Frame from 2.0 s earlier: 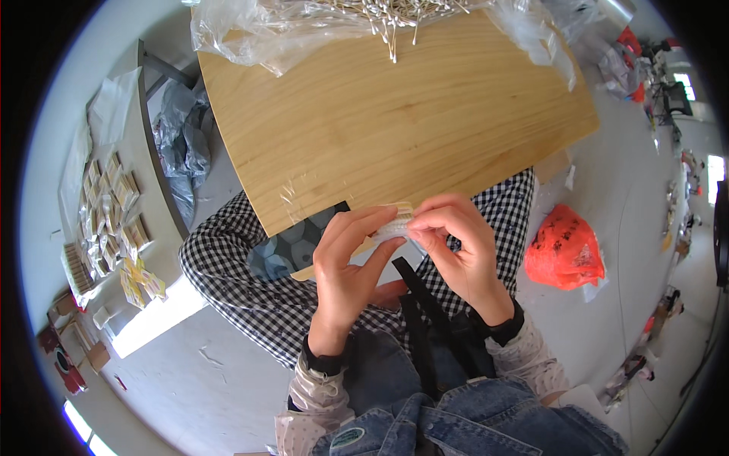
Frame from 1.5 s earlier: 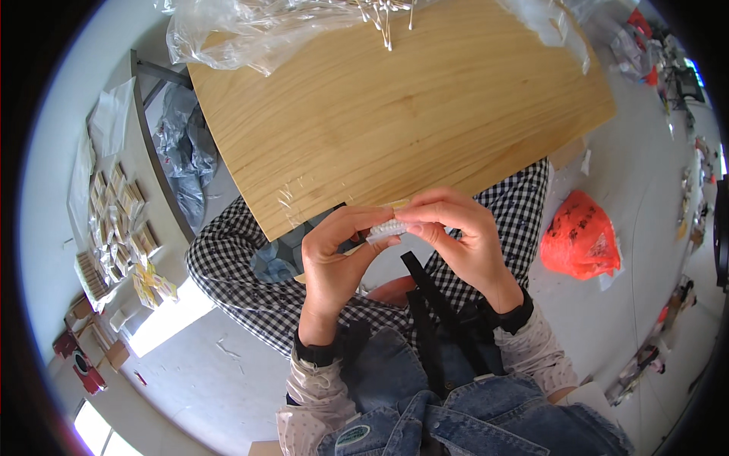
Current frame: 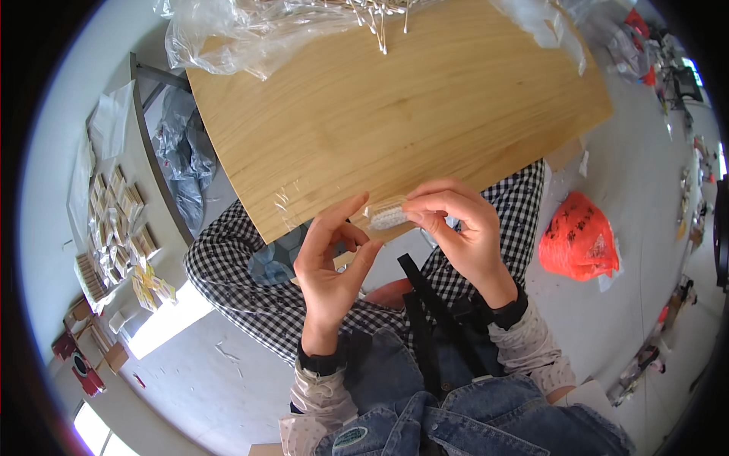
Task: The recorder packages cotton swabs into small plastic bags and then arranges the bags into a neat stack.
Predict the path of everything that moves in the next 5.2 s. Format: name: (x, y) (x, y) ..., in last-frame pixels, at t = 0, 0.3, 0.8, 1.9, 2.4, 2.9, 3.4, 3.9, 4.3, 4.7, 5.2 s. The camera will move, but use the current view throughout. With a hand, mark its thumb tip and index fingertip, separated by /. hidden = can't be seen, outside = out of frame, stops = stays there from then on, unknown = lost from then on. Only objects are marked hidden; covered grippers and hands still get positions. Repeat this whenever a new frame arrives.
filled cotton swab packet with yellow label: (388, 215) (396, 217) (399, 221) (417, 313) (428, 330) (431, 336) (429, 346) (463, 358) (466, 367) (443, 350) (440, 336)
left hand: (374, 237)/(363, 204) (393, 228)/(391, 214) (393, 234)/(387, 212) (418, 325)/(416, 293) (407, 342)/(395, 307) (424, 376)/(406, 317) (415, 356)/(413, 323) (444, 364)/(439, 343) (445, 372)/(431, 355) (425, 364)/(418, 350) (406, 349)/(404, 330)
right hand: (417, 209)/(413, 206) (414, 212)/(411, 207) (421, 213)/(419, 209) (458, 317)/(466, 294) (474, 361)/(476, 318) (445, 242)/(436, 289) (417, 256)/(416, 303) (393, 326)/(406, 323) (399, 338)/(409, 331) (423, 307)/(434, 314) (449, 244)/(453, 286)

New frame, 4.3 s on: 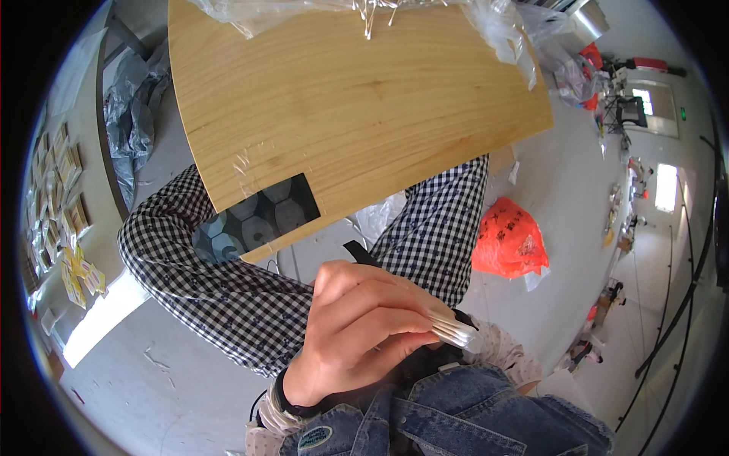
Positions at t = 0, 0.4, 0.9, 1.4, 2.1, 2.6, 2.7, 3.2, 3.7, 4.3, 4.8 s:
filled cotton swab packet with yellow label: (451, 331) (430, 313) (420, 302) (417, 301) (432, 318) (422, 327) (422, 328) (425, 327) (420, 332) (421, 329) (425, 320)
left hand: (430, 339)/(421, 318) (411, 332)/(405, 315) (388, 318)/(391, 293) (364, 314)/(384, 294) (378, 348)/(374, 321) (383, 353)/(371, 337) (381, 352)/(372, 337) (389, 358)/(385, 337) (386, 359)/(384, 341) (381, 357)/(376, 336) (383, 347)/(376, 323)
right hand: (374, 311)/(379, 306) (410, 266)/(411, 281) (418, 215)/(422, 256) (421, 218)/(417, 255) (473, 376)/(487, 318) (440, 398)/(475, 348) (438, 398)/(474, 349) (447, 398)/(475, 346) (444, 410)/(465, 354) (443, 397)/(474, 346) (454, 392)/(478, 337)

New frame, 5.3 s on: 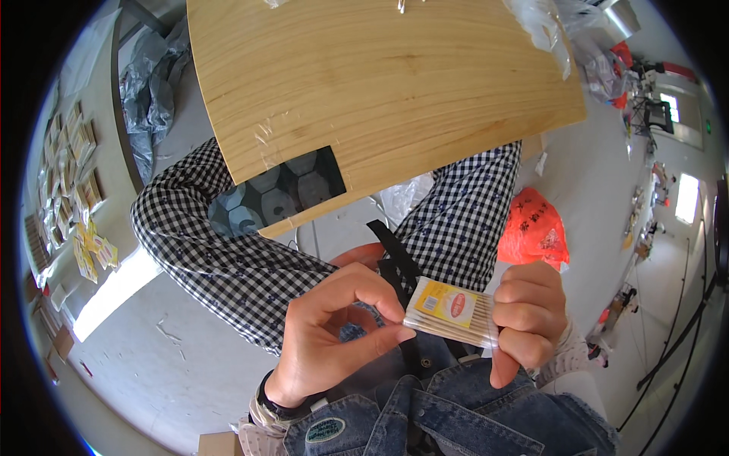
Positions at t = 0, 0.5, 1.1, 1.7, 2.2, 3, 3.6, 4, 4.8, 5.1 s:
filled cotton swab packet with yellow label: (452, 312) (448, 285) (430, 192) (408, 137) (426, 137) (72, 242) (72, 250) hidden hidden hidden
left hand: (405, 334)/(398, 314) (432, 304)/(429, 257) (395, 223)/(394, 191) (392, 187)/(389, 151) (386, 179)/(389, 161) (126, 222)/(119, 210) (101, 226)/(94, 220) (199, 233)/(175, 219) (209, 244)/(172, 227) (211, 240)/(177, 225)
right hand: (474, 391)/(504, 331) (487, 337)/(495, 277) (464, 212)/(470, 200) (418, 171)/(418, 160) (427, 165)/(429, 159) (409, 208)/(402, 167) (480, 206)/(476, 179) (475, 178)/(478, 148) (523, 52)/(526, 47) (512, 44)/(512, 39)

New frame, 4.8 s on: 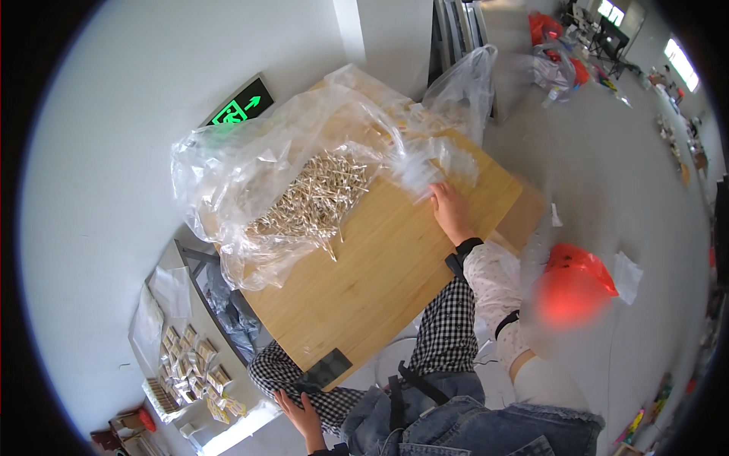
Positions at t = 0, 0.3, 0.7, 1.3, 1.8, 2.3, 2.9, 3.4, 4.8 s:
small clear plastic bag: hidden (420, 187) (382, 233) (340, 349) (354, 359) (335, 359) (329, 380) (334, 400) (305, 385)
small clear plastic bag: hidden hidden (388, 226) (353, 337) (411, 229) stops
left hand: (302, 396)/(279, 389) (303, 393)/(282, 388) (320, 378)/(314, 368) (334, 344)/(325, 334) (361, 357)/(359, 354) (347, 361)/(354, 358) (344, 375)/(349, 375) (346, 392)/(352, 395) (314, 390)/(299, 391)
right hand: (433, 196)/(432, 190) (422, 198)/(420, 194) (395, 237)/(394, 234) (365, 337)/(352, 337) (377, 310)/(368, 285) (350, 344)/(356, 340) (348, 374)/(337, 359) (353, 389)/(350, 388) (356, 401)/(345, 379)

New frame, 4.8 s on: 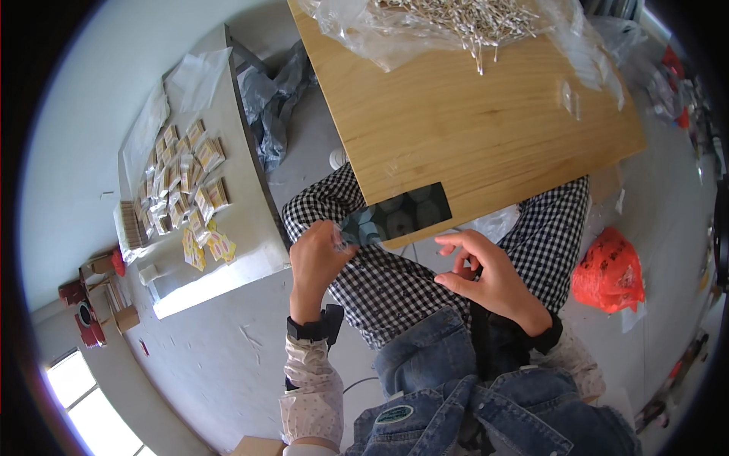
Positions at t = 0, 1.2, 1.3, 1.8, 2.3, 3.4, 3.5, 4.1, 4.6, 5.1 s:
handful of cotton swabs: hidden (468, 21) (473, 22) (447, 111) (467, 113) (456, 103) (458, 104) (462, 133) (458, 137) (457, 137)
left hand: (352, 247)/(330, 242) (420, 244)/(403, 201) (420, 242)/(403, 201) (443, 160)/(414, 104) (448, 136)/(451, 96) (430, 151)/(429, 137) (434, 154)/(435, 140) (434, 160)/(438, 147) (447, 159)/(443, 129) (498, 175)/(454, 125)
right hand: (440, 281)/(439, 239) (468, 27)/(469, 15) (472, 26)/(474, 15) (479, 125)/(472, 114) (486, 127)/(458, 97) (486, 147)/(483, 141) (484, 151)/(480, 145) (495, 122)/(487, 117) (481, 137)/(476, 126) (477, 122)/(473, 113)

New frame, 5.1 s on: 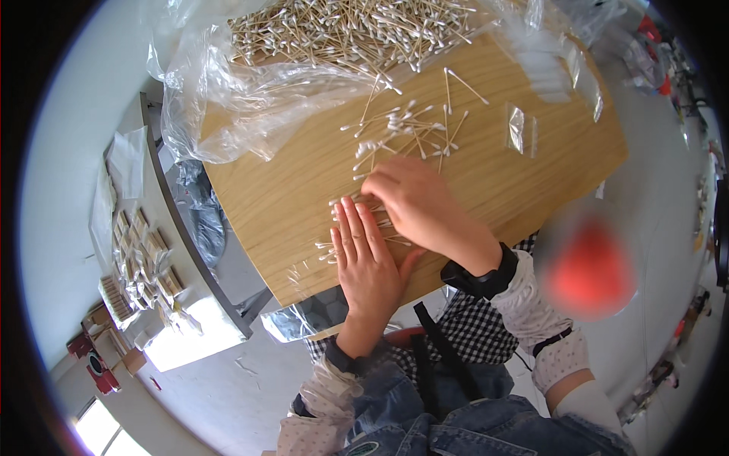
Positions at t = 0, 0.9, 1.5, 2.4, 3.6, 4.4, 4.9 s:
left hand: (422, 247)/(358, 204) (422, 220)/(349, 182) (310, 254)/(293, 219) (323, 227)/(320, 223) (428, 271)/(377, 217) (375, 265)/(354, 231) (360, 218)/(320, 182)
right hand: (385, 194)/(377, 187) (405, 136)/(396, 128) (400, 223)/(391, 215) (420, 222)/(423, 220) (430, 230)/(432, 224) (465, 253)/(469, 231) (400, 196)/(400, 159)

